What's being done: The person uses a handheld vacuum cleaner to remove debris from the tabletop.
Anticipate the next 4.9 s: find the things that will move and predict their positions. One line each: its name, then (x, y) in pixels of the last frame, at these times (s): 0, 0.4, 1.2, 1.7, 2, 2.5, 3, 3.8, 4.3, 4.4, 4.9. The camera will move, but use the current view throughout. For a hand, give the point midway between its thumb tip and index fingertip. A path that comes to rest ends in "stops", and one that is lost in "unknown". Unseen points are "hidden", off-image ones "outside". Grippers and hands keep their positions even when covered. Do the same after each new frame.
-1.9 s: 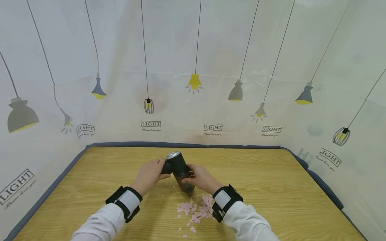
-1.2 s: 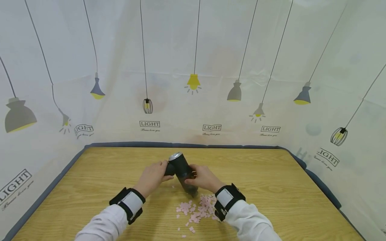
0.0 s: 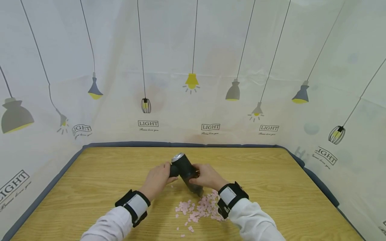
black handheld vacuum cleaner: (186, 173) (188, 173) (191, 173) (193, 173) (193, 173) (193, 173) (196, 173) (198, 173) stops
left hand: (175, 171) (176, 172) (179, 173) (181, 174) (181, 174) (182, 174) (184, 174) (186, 174) stops
right hand: (190, 172) (191, 172) (194, 173) (196, 173) (196, 172) (197, 173) (200, 172) (201, 172) stops

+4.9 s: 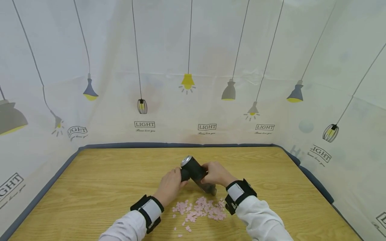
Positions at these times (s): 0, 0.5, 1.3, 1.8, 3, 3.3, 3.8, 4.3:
black handheld vacuum cleaner: (197, 173) (198, 173) (201, 175) (201, 176) (203, 175) stops
left hand: (185, 174) (187, 174) (189, 175) (189, 177) (192, 177) stops
right hand: (201, 173) (202, 173) (205, 174) (205, 177) (208, 176) (209, 176) (208, 174) (210, 176)

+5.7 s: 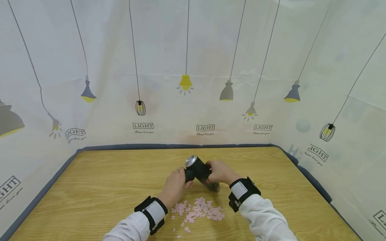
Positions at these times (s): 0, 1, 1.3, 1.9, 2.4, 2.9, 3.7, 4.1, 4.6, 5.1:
black handheld vacuum cleaner: (201, 172) (198, 174) (196, 175) (196, 177) (198, 179) (199, 181) (200, 182) stops
left hand: (189, 174) (186, 175) (185, 176) (183, 178) (185, 179) (185, 180) stops
right hand: (206, 171) (202, 173) (201, 175) (200, 179) (201, 181) (203, 182) stops

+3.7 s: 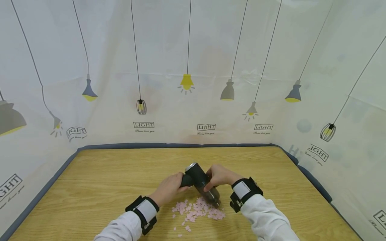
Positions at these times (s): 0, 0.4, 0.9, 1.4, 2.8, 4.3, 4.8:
black handheld vacuum cleaner: (201, 181) (202, 182) (200, 181) (201, 183) (205, 186) (195, 176) (192, 172)
left hand: (187, 180) (189, 181) (188, 179) (188, 180) (191, 183) (183, 174) (180, 170)
right hand: (204, 182) (205, 183) (204, 181) (204, 182) (208, 186) (199, 174) (195, 171)

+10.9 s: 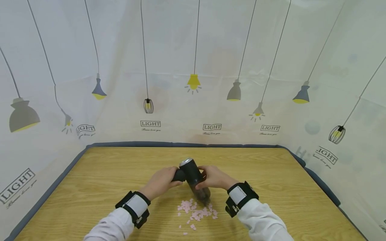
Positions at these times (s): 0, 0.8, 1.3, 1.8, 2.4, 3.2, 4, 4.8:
black handheld vacuum cleaner: (194, 179) (193, 180) (192, 181) (195, 183) (199, 183) (196, 180) (190, 180) (184, 177)
left hand: (181, 175) (181, 176) (180, 177) (182, 179) (186, 180) (184, 176) (177, 178) (172, 174)
right hand: (196, 175) (196, 176) (195, 178) (197, 179) (201, 181) (199, 177) (192, 177) (186, 178)

